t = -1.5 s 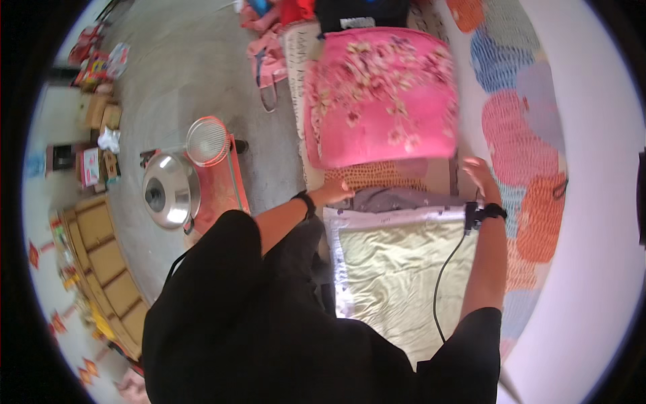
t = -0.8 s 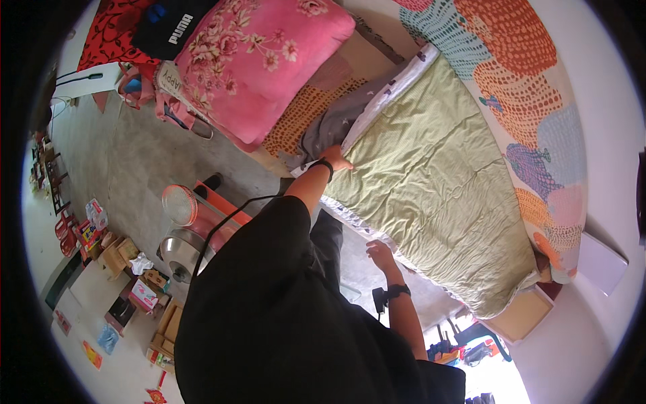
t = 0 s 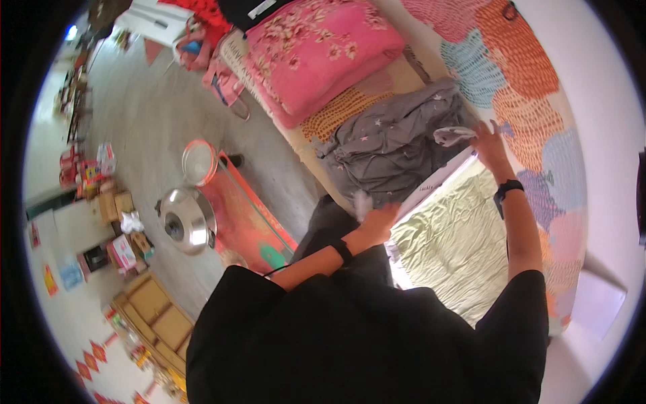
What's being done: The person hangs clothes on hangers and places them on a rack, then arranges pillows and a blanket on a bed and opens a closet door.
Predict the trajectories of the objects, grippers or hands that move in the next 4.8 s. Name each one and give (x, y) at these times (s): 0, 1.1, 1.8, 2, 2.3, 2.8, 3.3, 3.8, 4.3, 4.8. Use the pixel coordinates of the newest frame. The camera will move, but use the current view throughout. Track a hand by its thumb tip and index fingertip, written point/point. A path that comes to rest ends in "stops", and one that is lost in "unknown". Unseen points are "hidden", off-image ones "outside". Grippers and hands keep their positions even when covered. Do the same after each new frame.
light green quilt with white trim: (449, 237) (481, 347) (491, 325) (491, 316) (489, 316) (495, 333) (489, 322) (483, 316) (489, 326) (492, 321)
left hand: (390, 225)/(398, 211) (394, 360)/(396, 357) (441, 376)/(442, 374) (453, 374)/(453, 372) (471, 370)/(470, 369) (478, 379)/(477, 377) (473, 339)/(470, 335) (446, 310)/(440, 299) (452, 340)/(451, 333) (464, 356)/(466, 345)
right hand: (477, 145)/(477, 143) (482, 345)/(497, 341) (491, 331)/(499, 322) (493, 322)/(499, 314) (505, 317)/(509, 310) (525, 340)/(531, 335) (522, 326)/(526, 321) (507, 259)/(501, 251) (525, 254)/(526, 248) (560, 248)/(561, 241)

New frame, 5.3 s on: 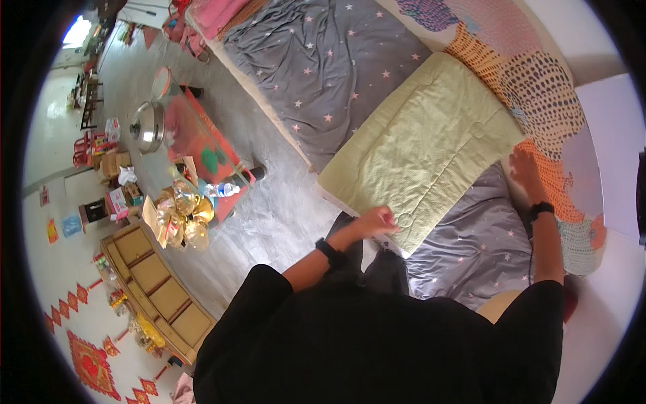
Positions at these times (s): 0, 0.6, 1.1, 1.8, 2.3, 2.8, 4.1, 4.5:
light green quilt with white trim: (422, 151) (420, 152) (404, 174) (379, 219) (412, 154) (410, 154) (191, 13) outside
left hand: (394, 230)/(388, 222) (338, 170)/(333, 164) (313, 177)/(318, 179) (305, 190)/(309, 171) (364, 135)/(348, 121) (372, 147)/(365, 148) (144, 40)/(154, 40) outside
right hand: (514, 168)/(513, 159) (408, 225)/(410, 226) (381, 262)/(384, 253) (421, 274)/(414, 267) (435, 203)/(444, 207) (443, 204)/(435, 206) outside outside

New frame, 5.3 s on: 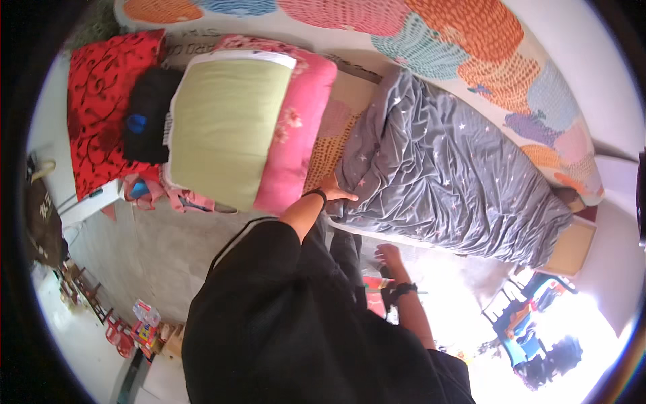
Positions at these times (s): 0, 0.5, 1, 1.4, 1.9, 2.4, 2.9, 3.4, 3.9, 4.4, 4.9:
grey star-patterned duvet: (444, 177) (436, 167) (448, 183) (457, 190) (483, 197) (491, 220) (526, 243) (554, 255) (548, 233) (536, 226) (528, 233)
left hand: (356, 199)/(342, 169) (367, 177)/(359, 163) (381, 151)/(376, 148) (407, 133)/(399, 129) (485, 139)/(481, 119) (471, 147)/(458, 136) (561, 218)/(559, 208) (584, 254)/(589, 246) (546, 243)/(547, 234) (505, 252)/(492, 245) (497, 249)/(482, 243)
right hand: (379, 246)/(377, 247) (357, 218)/(354, 216) (380, 228)/(370, 218) (383, 239)/(370, 233) (428, 277)/(422, 268) (431, 273)/(422, 262) (496, 284)/(493, 277) (534, 295)/(534, 288) (542, 271)/(538, 267) (534, 250)/(531, 248) (524, 194)/(514, 186)

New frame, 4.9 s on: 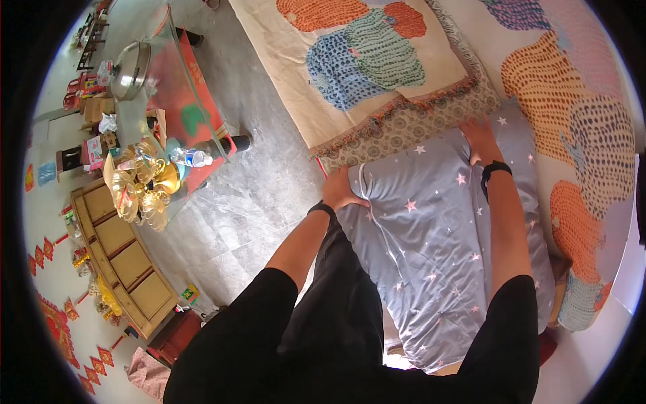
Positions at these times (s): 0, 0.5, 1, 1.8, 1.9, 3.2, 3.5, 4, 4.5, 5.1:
grey star-patterned duvet: (444, 232) (467, 267) (490, 337) (499, 390) (494, 387) (438, 332) stops
left hand: (367, 204)/(349, 167) (367, 243)/(354, 207) (371, 364)/(375, 327) outside/(421, 392) outside/(416, 394) (277, 325)/(276, 321) (301, 353)/(302, 352) (225, 327)/(227, 324) (211, 314)/(213, 311) (180, 287)/(183, 286)
right hand: (477, 160)/(464, 126) (502, 187)/(503, 169) (563, 218)/(569, 188) (541, 350)/(544, 346) (533, 356)/(535, 353) (407, 304)/(413, 286) (370, 259)/(372, 253) (310, 287)/(314, 282) (229, 257)/(232, 255) (229, 249)/(232, 248)

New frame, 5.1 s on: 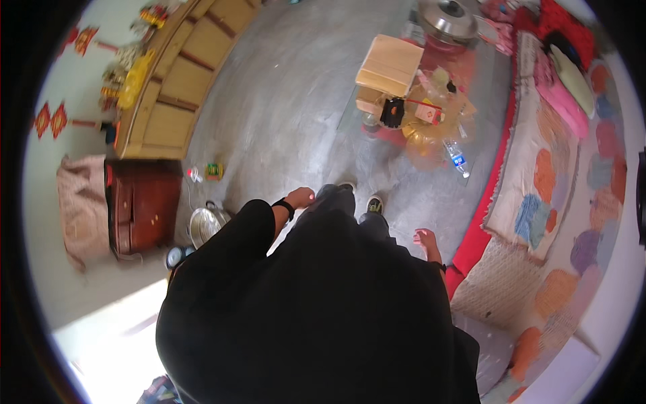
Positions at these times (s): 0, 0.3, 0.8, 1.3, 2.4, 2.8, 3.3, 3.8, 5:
grey star-patterned duvet: (487, 348) (487, 348) (487, 348) (487, 348) (469, 356) (467, 351) (473, 335) stops
left hand: (315, 202)/(314, 202) (331, 175)/(329, 174) (380, 218)/(379, 212) (436, 280)/(437, 274) (498, 342)/(497, 329) (496, 343)/(496, 332) (495, 344)/(510, 330) (444, 341)/(459, 345) (321, 261)/(321, 261)
right hand: (418, 231)/(415, 231) (398, 258)/(396, 255) (357, 299)/(358, 298) (389, 328)/(392, 326) (457, 379)/(453, 378) (451, 374)/(446, 367) (475, 362)/(477, 369) (446, 353)/(456, 357) (407, 354)/(408, 353)

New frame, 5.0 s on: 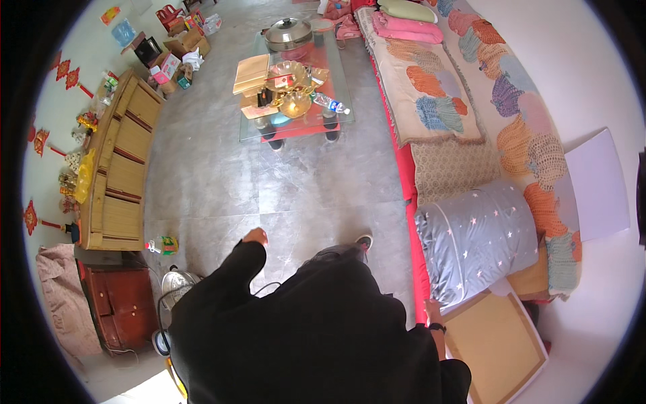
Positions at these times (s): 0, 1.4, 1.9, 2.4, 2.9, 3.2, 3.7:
grey star-patterned duvet: (476, 242) (469, 236) (479, 239) (492, 226) (480, 228) (478, 221) (478, 221)
left hand: (263, 241)/(264, 242) (418, 241)/(420, 241) (456, 250)/(458, 244) (472, 239)/(494, 215) (458, 257)/(477, 251) (434, 237)/(436, 231) (309, 193)/(306, 195)
right hand: (421, 298)/(423, 300) (445, 286)/(449, 296) (457, 288)/(453, 289) (486, 223)/(484, 225) (464, 282)/(463, 286) (445, 285)/(445, 290) (416, 221)/(421, 227)

